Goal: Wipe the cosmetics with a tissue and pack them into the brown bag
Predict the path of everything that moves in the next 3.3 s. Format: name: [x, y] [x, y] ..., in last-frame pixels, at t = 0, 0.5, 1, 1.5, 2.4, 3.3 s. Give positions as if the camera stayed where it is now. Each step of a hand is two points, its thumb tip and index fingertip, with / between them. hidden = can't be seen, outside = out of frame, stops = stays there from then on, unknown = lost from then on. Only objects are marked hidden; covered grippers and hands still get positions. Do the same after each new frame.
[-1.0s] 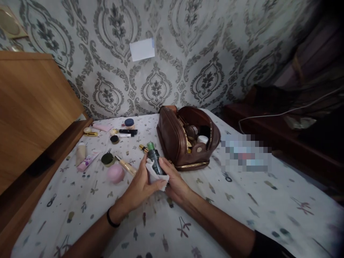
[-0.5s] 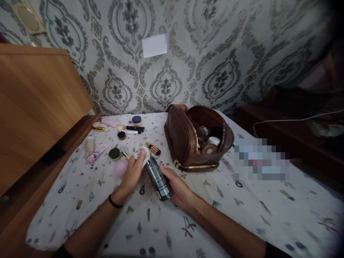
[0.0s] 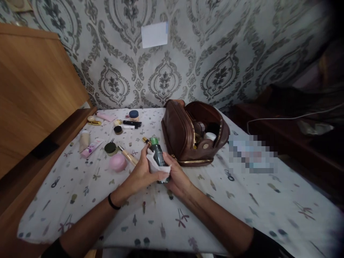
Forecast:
dark green bottle with green cap: [159, 158] [158, 164] [156, 164] [160, 156] [152, 151] [141, 149]
white tissue: [157, 167] [152, 160] [149, 156] [155, 168] [132, 142] [124, 144]
left hand: [167, 171]/[152, 143] [158, 160]/[147, 141] [155, 156]/[150, 145] [161, 182]/[156, 145] [138, 142]/[139, 144] [118, 136]/[135, 138]
right hand: [162, 152]/[158, 154] [160, 154]/[152, 155] [159, 155]/[155, 154] [161, 154]/[159, 151] [166, 148]/[162, 152] [153, 162]/[155, 157]

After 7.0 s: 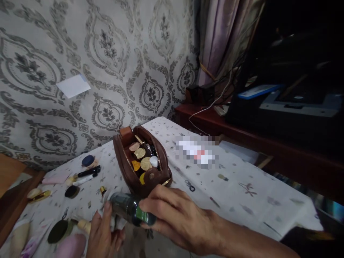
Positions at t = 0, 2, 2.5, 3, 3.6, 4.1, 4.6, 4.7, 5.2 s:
white tissue: [111, 217] [128, 223] [130, 216] [130, 216] [102, 210] [76, 171] [75, 178] [75, 180] [73, 189]
left hand: [115, 221]/[109, 204] [124, 219]/[120, 204] [126, 210]/[129, 204] [116, 203]/[129, 202] [101, 200]/[113, 201] [78, 173]/[77, 169] [84, 175]/[91, 167] [81, 177]/[91, 168] [73, 191]/[79, 180]
right hand: [145, 224]/[136, 211] [127, 146]/[124, 143] [129, 143]/[123, 140] [121, 134]/[123, 139] [88, 226]/[108, 234] [94, 207]/[104, 213] [96, 206]/[104, 213] [97, 206]/[104, 212] [93, 212]/[99, 204]

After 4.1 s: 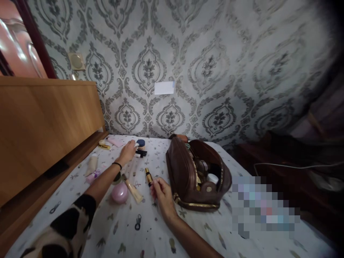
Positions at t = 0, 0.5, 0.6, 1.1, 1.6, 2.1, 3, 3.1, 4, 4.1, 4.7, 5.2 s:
white tissue: [136, 145] [136, 149] [136, 150] [136, 156] [144, 184] [140, 186] [145, 194] [145, 194] [145, 199] [144, 199] [148, 204] [147, 195]
black cosmetic tube: [141, 153] [141, 151] [142, 151] [146, 152] [164, 184] [160, 187] [162, 189] [162, 190] [164, 190] [165, 190] [164, 183] [162, 180]
left hand: [137, 147]/[137, 144] [134, 150]/[140, 148] [132, 151]/[140, 149] [136, 157]/[140, 153] [149, 180]/[150, 177] [146, 178]/[146, 182] [152, 188]/[152, 193] [151, 186]/[150, 195] [152, 191]/[156, 191] [151, 190]/[156, 192] [155, 196]/[156, 198] [151, 188]/[150, 185]
right hand: [153, 179]/[152, 188] [153, 179]/[151, 188] [152, 179]/[151, 187] [152, 181]/[151, 179] [170, 181]/[161, 185] [167, 183]/[162, 188] [160, 189]/[157, 185] [157, 191]/[155, 185] [153, 195]/[152, 188] [153, 195]/[152, 190] [154, 194]/[152, 188] [154, 193]/[153, 192]

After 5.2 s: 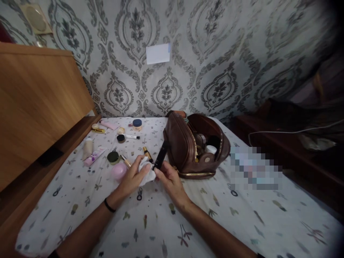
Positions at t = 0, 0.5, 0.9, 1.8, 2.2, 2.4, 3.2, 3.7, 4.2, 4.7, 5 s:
white tissue: [146, 171] [150, 172] [145, 167] [134, 161] [148, 172] [141, 167] [147, 172] [130, 159] [132, 162] [147, 175] [142, 170]
black cosmetic tube: [161, 156] [155, 154] [150, 158] [145, 169] [144, 156] [137, 152] [141, 155] [141, 168] [141, 169] [140, 156] [136, 155]
left hand: [150, 165]/[149, 162] [156, 173]/[154, 164] [151, 166]/[148, 164] [140, 154]/[141, 155] [152, 165]/[152, 163] [146, 160]/[147, 159] [151, 165]/[150, 162] [130, 147]/[132, 150] [134, 151]/[137, 154] [153, 168]/[152, 163] [146, 160]/[146, 160]
right hand: [154, 169]/[152, 168] [155, 167]/[148, 170] [152, 171]/[145, 163] [146, 182]/[145, 166] [148, 180]/[152, 168] [146, 177]/[151, 172] [147, 177]/[154, 178] [144, 184]/[149, 182] [145, 179]/[150, 179] stops

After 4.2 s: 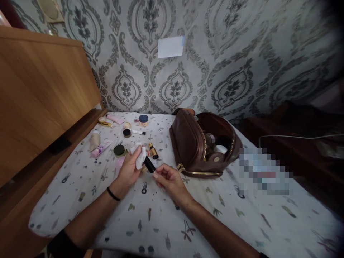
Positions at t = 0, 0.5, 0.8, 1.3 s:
white tissue: [140, 156] [154, 170] [149, 165] [141, 156]
black cosmetic tube: [148, 163] [148, 151] [143, 150] [148, 164]
left hand: [142, 145]/[145, 148] [160, 163]/[158, 159] [154, 155]/[153, 155] [138, 142]/[146, 149]

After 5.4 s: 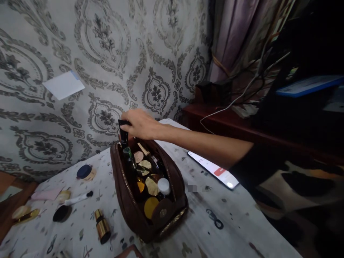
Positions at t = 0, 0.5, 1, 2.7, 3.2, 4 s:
white tissue: hidden hidden [85, 163] [117, 146] [120, 151] [118, 151]
black cosmetic tube: [124, 133] [125, 129] [131, 150] [127, 126] [124, 137] hidden
right hand: [123, 126]/[125, 128] [124, 121]/[128, 125] [132, 148]/[128, 147] [126, 118]/[130, 125] [123, 132]/[126, 138] [130, 148]/[129, 152]

